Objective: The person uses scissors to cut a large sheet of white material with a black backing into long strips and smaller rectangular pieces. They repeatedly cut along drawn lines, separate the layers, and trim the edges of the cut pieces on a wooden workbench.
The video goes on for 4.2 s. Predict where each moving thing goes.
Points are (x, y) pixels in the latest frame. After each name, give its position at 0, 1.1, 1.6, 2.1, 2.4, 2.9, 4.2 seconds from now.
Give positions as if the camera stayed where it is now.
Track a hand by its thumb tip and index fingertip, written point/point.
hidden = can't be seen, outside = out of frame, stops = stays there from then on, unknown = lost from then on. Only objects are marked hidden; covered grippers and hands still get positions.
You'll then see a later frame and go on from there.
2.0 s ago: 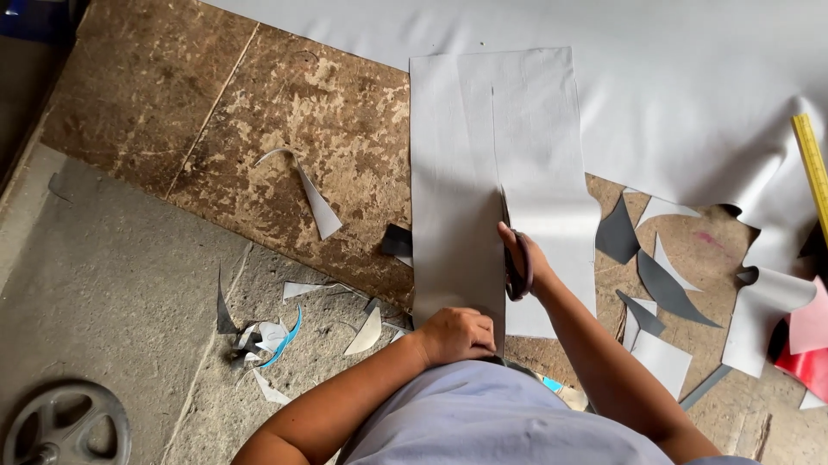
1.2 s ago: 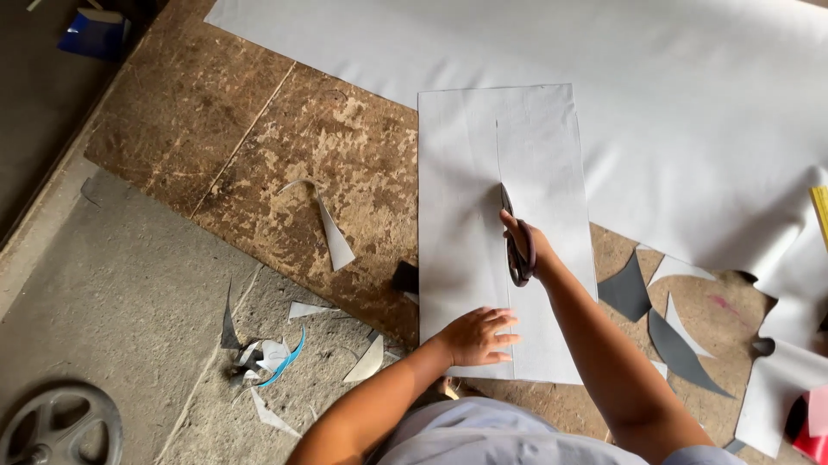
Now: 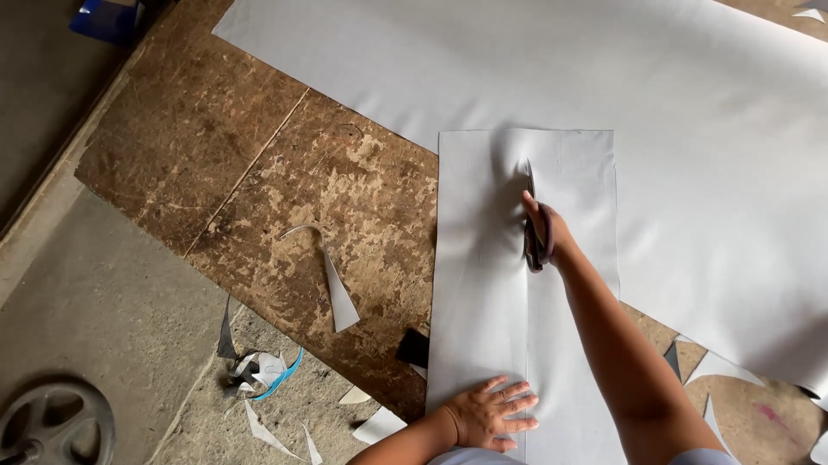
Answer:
large dark-handled scissors: (533, 216) (605, 196) outside outside outside outside outside
white strip with black backing: (481, 291) (481, 291) (505, 335) outside outside outside outside
left hand: (514, 444)/(536, 421) (509, 461)/(536, 425) outside/(652, 449) outside outside outside outside
right hand: (525, 190)/(521, 220) (607, 173)/(586, 197) outside/(691, 464) outside outside outside outside

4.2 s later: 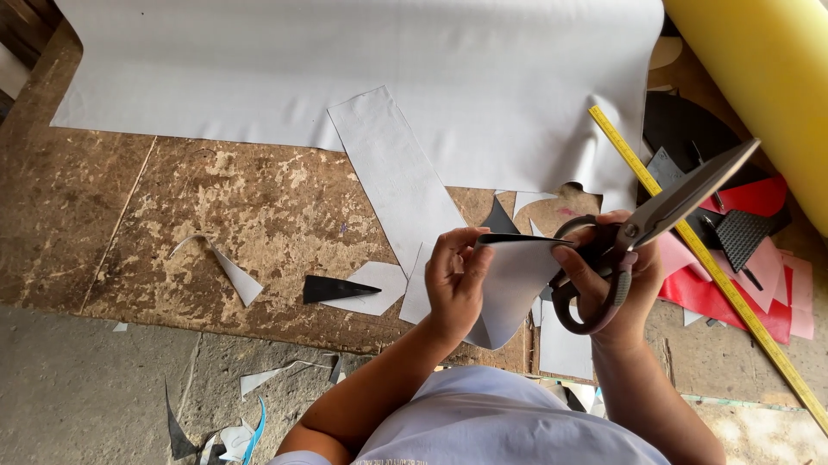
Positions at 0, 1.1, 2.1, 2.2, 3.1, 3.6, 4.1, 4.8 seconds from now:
large dark-handled scissors: (634, 234) (536, 294) (510, 200) (539, 179) (541, 193) (544, 206) (545, 215) (553, 268)
white strip with black backing: (510, 287) (487, 292) (474, 197) (478, 217) (460, 259) (458, 265) (456, 269) (483, 297)
left hand: (488, 249)/(488, 240) (492, 230)/(495, 238) (456, 222)/(441, 183) (460, 230)/(454, 200) (434, 236)/(436, 236) (424, 242)/(428, 227) (414, 247)/(409, 231) (490, 247)/(493, 244)
right hand: (553, 249)/(597, 222) (529, 273)/(509, 311) (469, 225)/(482, 194) (479, 211)/(513, 170) (482, 219)/(511, 185) (475, 231)/(507, 198) (474, 231)/(509, 205) (532, 294)/(545, 253)

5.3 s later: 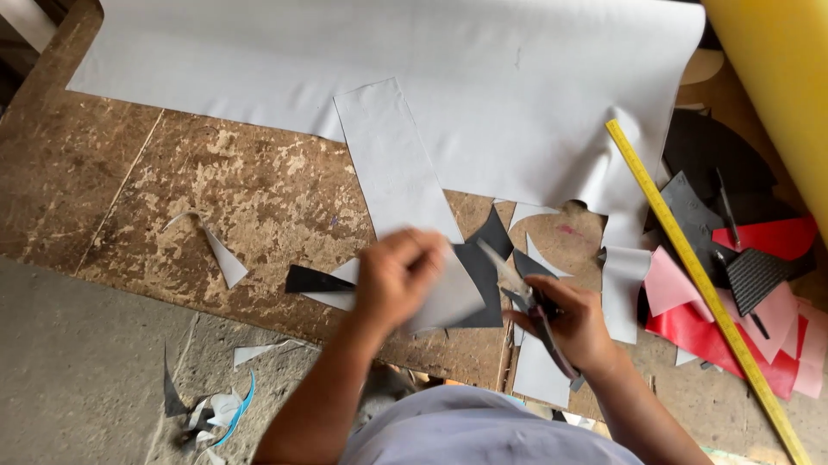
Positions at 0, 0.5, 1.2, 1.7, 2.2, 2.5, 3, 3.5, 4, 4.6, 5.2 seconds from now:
large dark-handled scissors: (528, 304) (492, 272) (480, 277) (519, 258) (563, 221) (500, 233) (521, 273) (521, 283) (525, 281) (460, 290) (441, 298)
white strip with black backing: (455, 289) (193, 141) (236, 152) stops
white strip with black backing: (399, 189) (399, 189) (399, 189) (400, 205) (435, 264) (447, 233) (411, 282) (397, 293) (396, 293) (357, 310) (351, 313)
left hand: (431, 241)/(434, 242) outside (398, 316)/(424, 275) (400, 267)/(411, 255) (404, 218)/(409, 220) (436, 231)/(437, 179) (411, 271)/(408, 221) (402, 250)/(395, 240) (381, 246)/(386, 232) (381, 255)/(383, 253) (372, 266)/(375, 267)
right hand: (512, 309)/(526, 283) (477, 281)/(501, 275) (478, 293)/(488, 275) (506, 249)/(507, 242) (520, 218)/(557, 194) (442, 227)/(500, 204) (432, 274)/(495, 244) (446, 279)/(498, 257) (447, 276)/(499, 256) (425, 310)/(460, 266) (412, 315)/(439, 282)

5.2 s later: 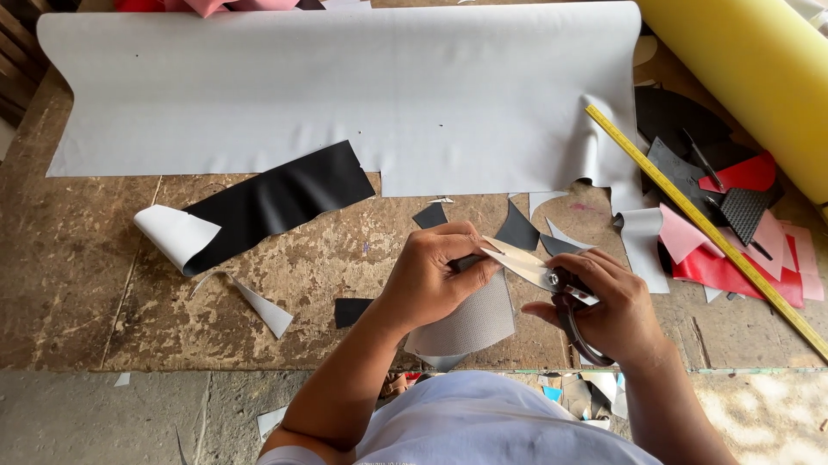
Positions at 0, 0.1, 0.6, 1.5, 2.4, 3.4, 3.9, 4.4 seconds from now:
large dark-handled scissors: (551, 280) (553, 281) (511, 307) (579, 198) (571, 221) (499, 258) (506, 289) (606, 239)
white strip with black backing: (466, 318) (469, 318) (464, 341) (496, 219) (473, 282) (447, 297) (440, 314) (366, 199)
left hand: (498, 262)/(501, 262) (501, 257)/(505, 258) (457, 368)/(476, 376) (476, 233)/(437, 188) (459, 249)/(434, 239) (429, 242)/(434, 241) (440, 260)/(443, 261) (259, 143)/(264, 147)
right hand: (525, 305)/(546, 266) (528, 301)/(548, 270) (490, 289)/(486, 288) (511, 204)/(552, 179) (487, 239)/(532, 210) (483, 292)/(486, 242) (484, 309)/(496, 273) (585, 253)/(606, 241)

